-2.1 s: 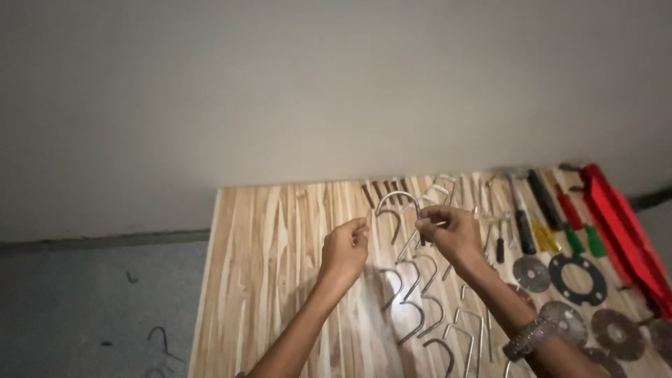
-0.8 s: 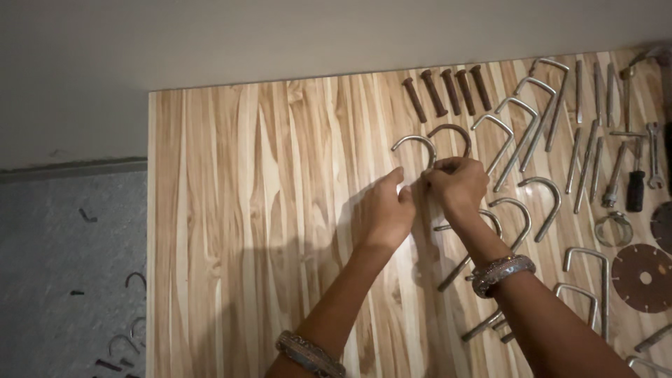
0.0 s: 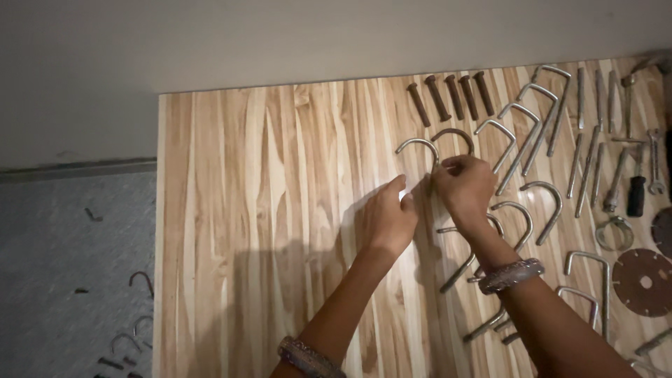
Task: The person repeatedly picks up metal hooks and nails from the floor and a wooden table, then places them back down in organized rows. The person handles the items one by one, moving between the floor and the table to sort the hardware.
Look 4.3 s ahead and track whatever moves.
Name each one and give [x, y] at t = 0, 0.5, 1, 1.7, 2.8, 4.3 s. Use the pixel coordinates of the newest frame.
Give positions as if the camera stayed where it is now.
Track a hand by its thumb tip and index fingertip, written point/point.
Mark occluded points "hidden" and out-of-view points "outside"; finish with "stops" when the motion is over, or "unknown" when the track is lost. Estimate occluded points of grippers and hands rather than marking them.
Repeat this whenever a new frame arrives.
silver J-shaped hook: [435, 153] [409, 136] hidden hidden hidden hidden
left hand: [408, 195]/[403, 177] [406, 178]/[411, 149] [256, 270]/[283, 181] unknown
right hand: [440, 166]/[446, 163] [417, 156]/[416, 144] [327, 195]/[332, 143] unknown

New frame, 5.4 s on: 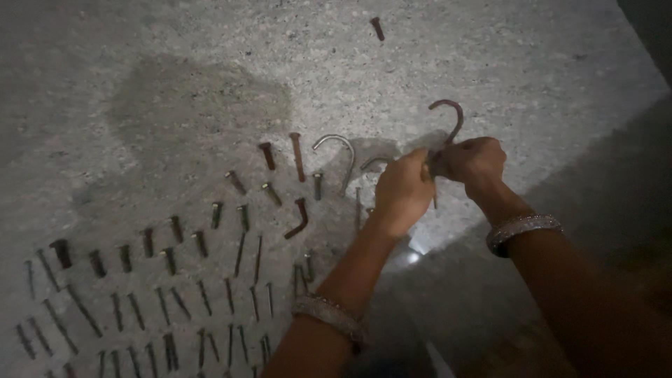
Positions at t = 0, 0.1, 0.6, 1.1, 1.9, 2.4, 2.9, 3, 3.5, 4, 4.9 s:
rusty J-shaped hook: [460, 118] [468, 125] [461, 135] [432, 79] hidden hidden hidden hidden hidden hidden hidden
left hand: [425, 167]/[426, 163] [431, 176]/[431, 166] [427, 200]/[433, 186] [396, 175]/[395, 151] unknown
right hand: [438, 153]/[450, 157] [447, 157]/[458, 163] [441, 164]/[450, 167] [423, 122]/[427, 124] unknown

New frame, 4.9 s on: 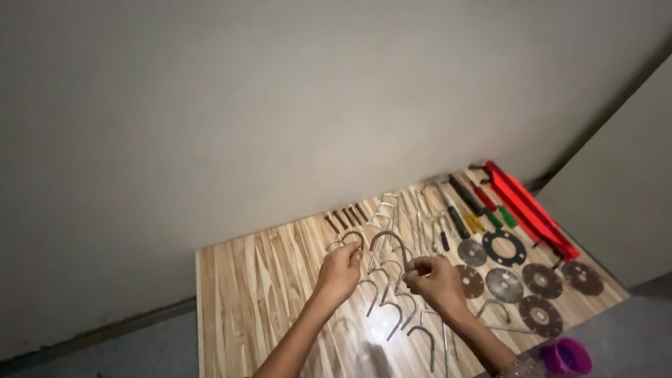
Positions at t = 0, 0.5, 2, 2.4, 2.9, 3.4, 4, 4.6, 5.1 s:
rusty J-shaped hook: [400, 243] [362, 260] [348, 263] [348, 262] [330, 251] [330, 251] [330, 251] hidden hidden
left hand: [357, 253]/[359, 242] [345, 279]/[346, 272] [339, 286]/[339, 280] [339, 285]/[339, 278] [347, 267]/[348, 259] [331, 234]/[334, 221] [234, 245]/[235, 214] unknown
right hand: [407, 274]/[406, 271] [366, 291]/[368, 291] [350, 289]/[356, 286] [350, 288]/[357, 286] [352, 264]/[354, 261] [338, 227]/[341, 222] [253, 221]/[256, 210] unknown

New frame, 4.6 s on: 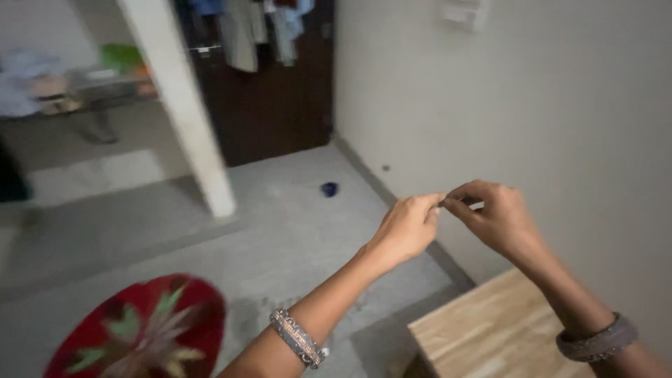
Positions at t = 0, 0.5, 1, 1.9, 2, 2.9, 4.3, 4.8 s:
left hand: [439, 207]/[450, 193] [180, 197]/[196, 182] [97, 175]/[112, 160] [130, 100]/[144, 96] [133, 92]/[146, 88] [224, 118]/[237, 118] [297, 299]/[303, 301] [297, 323]/[302, 324]
right hand: [449, 202]/[451, 197] [206, 188]/[214, 179] [127, 170]/[139, 159] [145, 96]/[152, 93] [149, 95]/[157, 92] [227, 116]/[235, 115] [301, 313]/[305, 313] [303, 337]/[307, 337]

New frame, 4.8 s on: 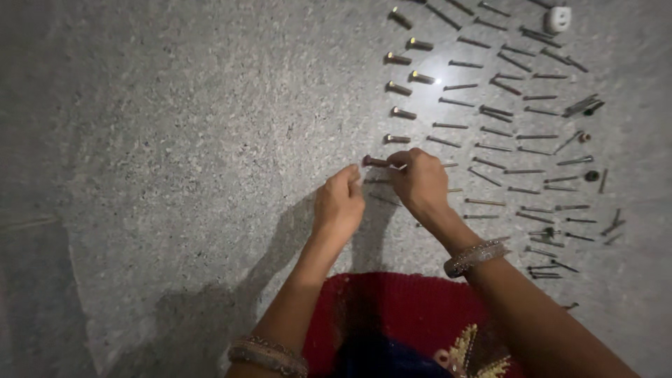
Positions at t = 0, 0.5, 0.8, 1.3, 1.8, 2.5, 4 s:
left hand: [354, 181]/[354, 167] [353, 189]/[354, 173] [355, 186]/[355, 171] [444, 179]/[441, 127] unknown
right hand: [392, 171]/[391, 161] [379, 174]/[379, 169] [386, 167]/[387, 160] [554, 155]/[555, 119] unknown

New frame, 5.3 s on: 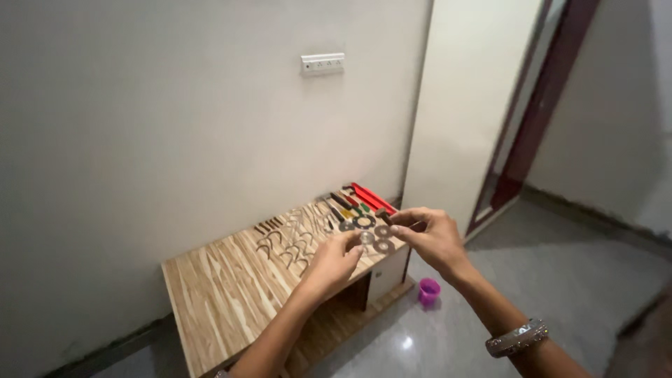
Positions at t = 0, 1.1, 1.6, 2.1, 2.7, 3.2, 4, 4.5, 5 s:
rusty bolt: [385, 218] [280, 164] [264, 164] [258, 186] [265, 224] [265, 233] [265, 228] [257, 212] hidden
left hand: [361, 247]/[363, 233] [263, 181]/[261, 176] [248, 178]/[245, 177] [245, 198]/[243, 195] [256, 226]/[255, 223] [256, 236]/[255, 235] [256, 231]/[254, 230] [257, 219]/[257, 216] [241, 168]/[241, 163]
right hand: [394, 230]/[391, 219] [286, 169]/[285, 166] [272, 166]/[269, 164] [264, 188]/[263, 186] [268, 227]/[269, 225] [267, 235]/[268, 234] [270, 228]/[272, 226] [261, 212]/[262, 213] [250, 166]/[250, 166]

